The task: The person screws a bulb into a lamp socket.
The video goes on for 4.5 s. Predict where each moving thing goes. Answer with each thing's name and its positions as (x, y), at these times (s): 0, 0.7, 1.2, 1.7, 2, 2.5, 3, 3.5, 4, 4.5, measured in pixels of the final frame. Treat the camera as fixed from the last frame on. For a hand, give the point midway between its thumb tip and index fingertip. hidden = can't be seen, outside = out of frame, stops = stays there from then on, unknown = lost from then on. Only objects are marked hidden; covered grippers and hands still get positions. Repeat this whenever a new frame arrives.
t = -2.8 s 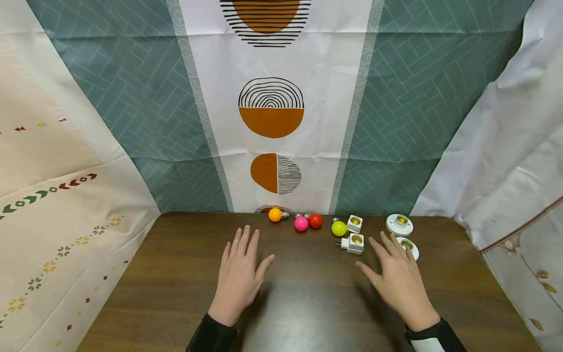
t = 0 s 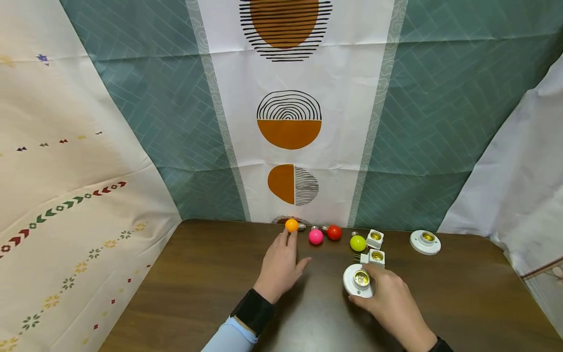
round white lamp socket: (358, 281) (350, 281) (349, 280) (348, 278) (347, 278) (346, 278) (345, 276) (342, 274) stops
pink light bulb: (316, 237) (316, 237) (316, 235) (313, 238) (313, 240) (307, 244) (299, 249) (306, 239) (318, 243) (330, 254)
left hand: (299, 245) (326, 241) (323, 247) (321, 251) (321, 252) (310, 259) (301, 250) (309, 239) (321, 242) (331, 253)
right hand: (354, 283) (348, 283) (346, 281) (344, 280) (342, 280) (342, 280) (340, 277) (338, 275) (332, 274) (330, 275)

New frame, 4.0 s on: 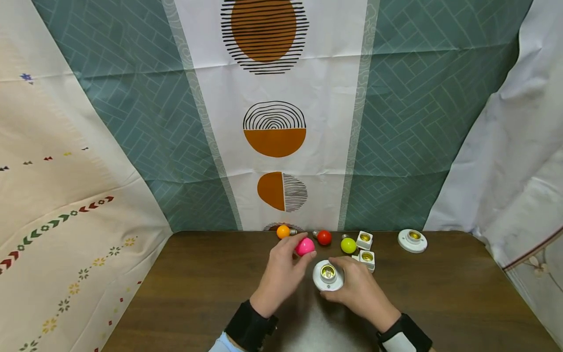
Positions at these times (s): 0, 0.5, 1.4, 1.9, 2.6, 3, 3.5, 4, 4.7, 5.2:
pink light bulb: (305, 246) (318, 256) (328, 268) (324, 266) stops
left hand: (310, 246) (320, 257) (329, 272) (328, 266) stops

